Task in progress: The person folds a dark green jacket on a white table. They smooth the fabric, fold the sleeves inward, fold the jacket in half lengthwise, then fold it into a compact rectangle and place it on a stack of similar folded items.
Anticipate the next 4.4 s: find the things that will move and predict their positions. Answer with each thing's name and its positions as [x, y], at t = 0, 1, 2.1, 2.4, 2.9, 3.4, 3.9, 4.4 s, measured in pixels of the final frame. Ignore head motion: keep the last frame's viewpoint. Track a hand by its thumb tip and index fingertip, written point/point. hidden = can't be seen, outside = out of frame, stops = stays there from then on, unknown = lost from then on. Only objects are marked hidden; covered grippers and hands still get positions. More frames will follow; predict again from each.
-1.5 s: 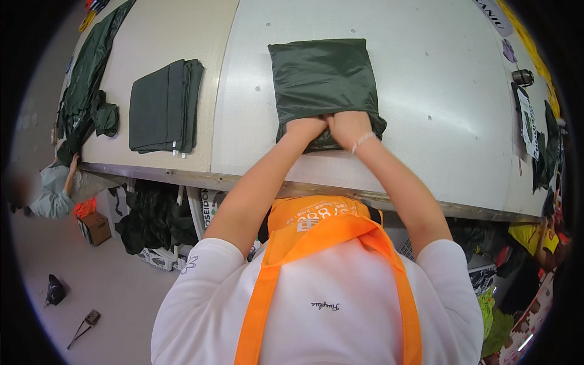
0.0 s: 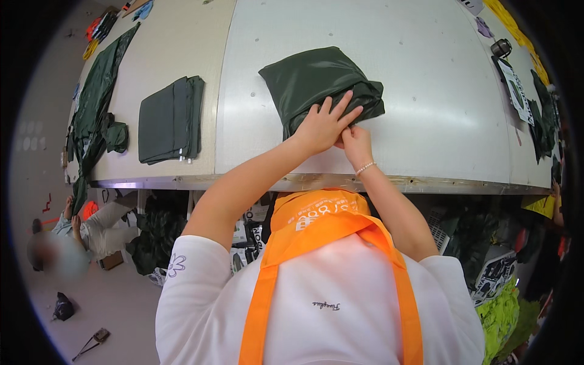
dark green zip pouch with printed label: [315, 87] [328, 100] [356, 101] [359, 105] [377, 118] [379, 121] [383, 140] [376, 136]
folded dark green garment: [363, 99] [371, 113] [383, 100] [380, 100] [406, 110] hidden hidden hidden
left hand: [338, 129]/[361, 108] [357, 130]/[369, 122] [387, 126]/[398, 111] [388, 122]/[396, 111] [393, 156]/[405, 140] [410, 139]/[409, 106] [404, 119]/[405, 105] [386, 112]/[384, 93]
right hand: [344, 125]/[338, 132] [388, 131]/[395, 126] [373, 168]/[372, 165] [379, 170]/[379, 167] [410, 162]/[410, 161] [425, 153]/[427, 146] [413, 114]/[413, 106] [396, 111]/[392, 107]

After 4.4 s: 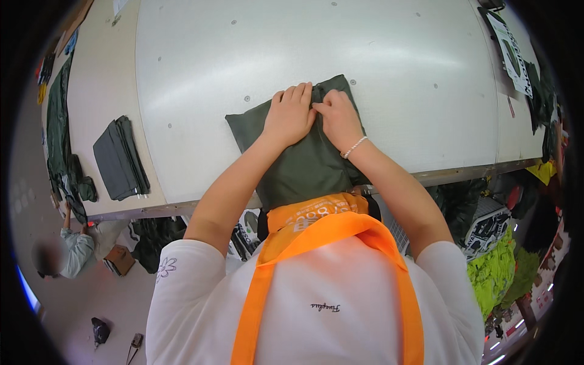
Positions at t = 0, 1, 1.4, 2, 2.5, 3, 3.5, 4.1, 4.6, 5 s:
dark green zip pouch with printed label: [299, 146] [307, 144] [305, 139] [303, 141] [320, 143] [315, 161] [240, 250] [257, 250] hidden hidden
dark green hooded rain jacket: hidden hidden hidden hidden hidden hidden hidden hidden [445, 206] [452, 194]
left hand: [313, 109]/[308, 84] [314, 80]/[310, 82] [314, 76]/[308, 80] [335, 97]/[309, 89] [380, 141]/[355, 114] [300, 185]/[261, 174] [254, 266]/[243, 273] [280, 238]/[269, 231] [439, 170]/[448, 154] [447, 167]/[461, 155]
right hand: [325, 108]/[318, 103] [323, 87]/[325, 88] [343, 126]/[343, 126] [346, 162]/[348, 161] [394, 165]/[383, 159] [361, 155]/[365, 135] [256, 235]/[243, 214] [365, 208]/[368, 204] [405, 226]/[401, 226] [435, 183]/[437, 182]

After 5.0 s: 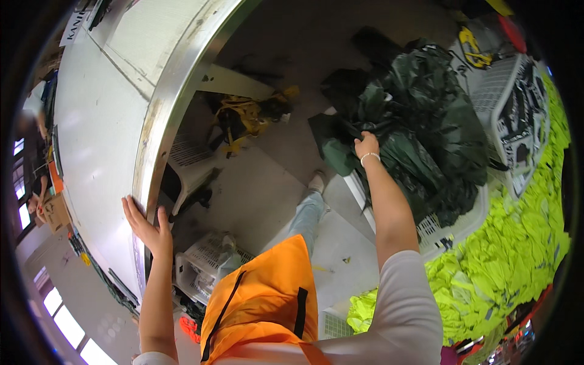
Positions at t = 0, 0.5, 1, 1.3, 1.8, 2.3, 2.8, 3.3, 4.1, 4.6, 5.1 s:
dark green hooded rain jacket: [392, 132] [377, 124] [398, 164] [499, 197] hidden [101, 358] hidden outside outside outside [77, 273]
left hand: [159, 208]/[128, 198] [158, 213]/[129, 200] [165, 207]/[134, 195] [175, 208]/[137, 191] outside [89, 354]/[76, 328] [79, 358]/[70, 349] [85, 362]/[74, 345] outside outside [87, 273]/[91, 276]
right hand: [355, 141]/[362, 135] [386, 151]/[388, 144] [449, 189]/[452, 185] [554, 261]/[552, 254] outside [132, 349]/[105, 334] outside/[107, 362] outside unknown

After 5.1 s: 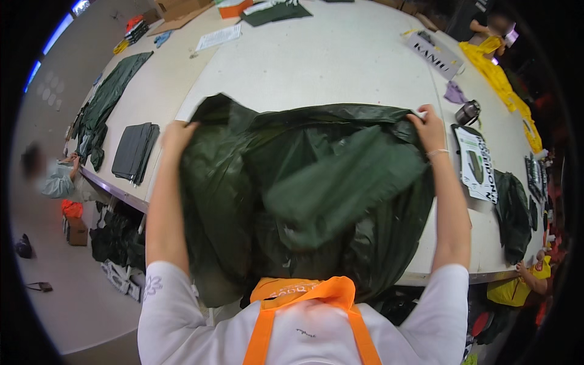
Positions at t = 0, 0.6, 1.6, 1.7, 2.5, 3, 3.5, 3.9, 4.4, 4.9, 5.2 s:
dark green hooded rain jacket: [306, 196] [309, 197] [275, 200] [275, 201] [289, 188] [296, 186] [302, 190] [301, 191] stops
left hand: [197, 128]/[186, 130] [283, 139]/[282, 124] [290, 194]/[300, 197] [291, 194]/[300, 197] [318, 199]/[318, 201] [275, 177]/[272, 156] [280, 141]/[274, 137] [315, 208]/[320, 199] [279, 144]/[274, 135] [277, 122]/[269, 126] [296, 162]/[296, 154]
right hand: [410, 117]/[422, 111] [363, 176]/[371, 157] [360, 188]/[360, 188] [362, 188]/[361, 188] [319, 201]/[320, 196] [375, 196]/[369, 186] [385, 181]/[386, 186] [398, 161]/[397, 166] [308, 206]/[310, 201] [333, 205]/[338, 206] [312, 222]/[315, 216]

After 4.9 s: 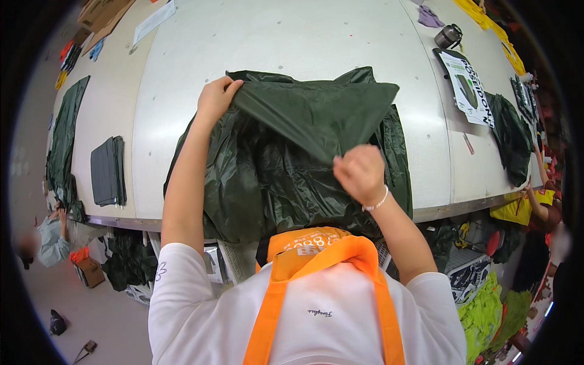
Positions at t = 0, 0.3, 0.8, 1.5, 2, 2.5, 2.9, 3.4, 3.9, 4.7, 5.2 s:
left hand: [241, 83]/[233, 90] [276, 121]/[273, 112] [246, 132]/[235, 122] [315, 135]/[317, 122] [310, 119]/[310, 122] [308, 163]/[312, 149] [308, 162]/[311, 151] [303, 150]/[303, 148] [304, 153]/[304, 141] [298, 123]/[298, 116] [298, 99]/[297, 93]
right hand: [333, 161]/[339, 163] [313, 182]/[314, 174] [360, 138]/[374, 127] [315, 170]/[314, 150] [313, 139]/[329, 149] [323, 107]/[329, 106] [323, 102]/[319, 95] [313, 152]/[316, 131] [314, 138]/[317, 136] [311, 126]/[312, 120] [316, 113]/[314, 103]

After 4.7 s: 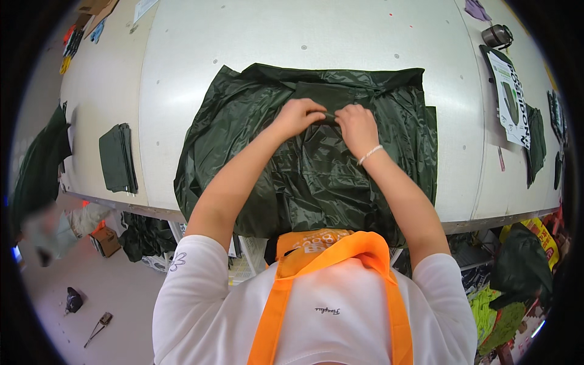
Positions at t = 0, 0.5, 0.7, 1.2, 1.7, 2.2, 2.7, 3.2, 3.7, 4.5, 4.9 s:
dark green hooded rain jacket: [308, 153] [314, 155] [315, 152] [315, 151] [313, 144] [314, 143] [323, 144] [318, 142] [321, 144] [334, 142] [336, 145]
left hand: [322, 117]/[322, 108] [323, 89]/[323, 81] [319, 75]/[316, 65] [317, 65]/[314, 60] [318, 74]/[322, 67] [364, 96]/[361, 67] [383, 96]/[376, 79] [388, 79]/[381, 80] [356, 65]/[348, 68] [308, 59]/[302, 63] [269, 62]/[250, 52]
right hand: [337, 122]/[338, 115] [344, 108]/[343, 96] [345, 106]/[342, 95] [340, 99]/[344, 97] [344, 71]/[348, 68] [373, 83]/[368, 69] [392, 85]/[393, 77] [393, 81]/[395, 74] [409, 80]/[411, 78] [411, 90]/[414, 88] [482, 135]/[483, 129]

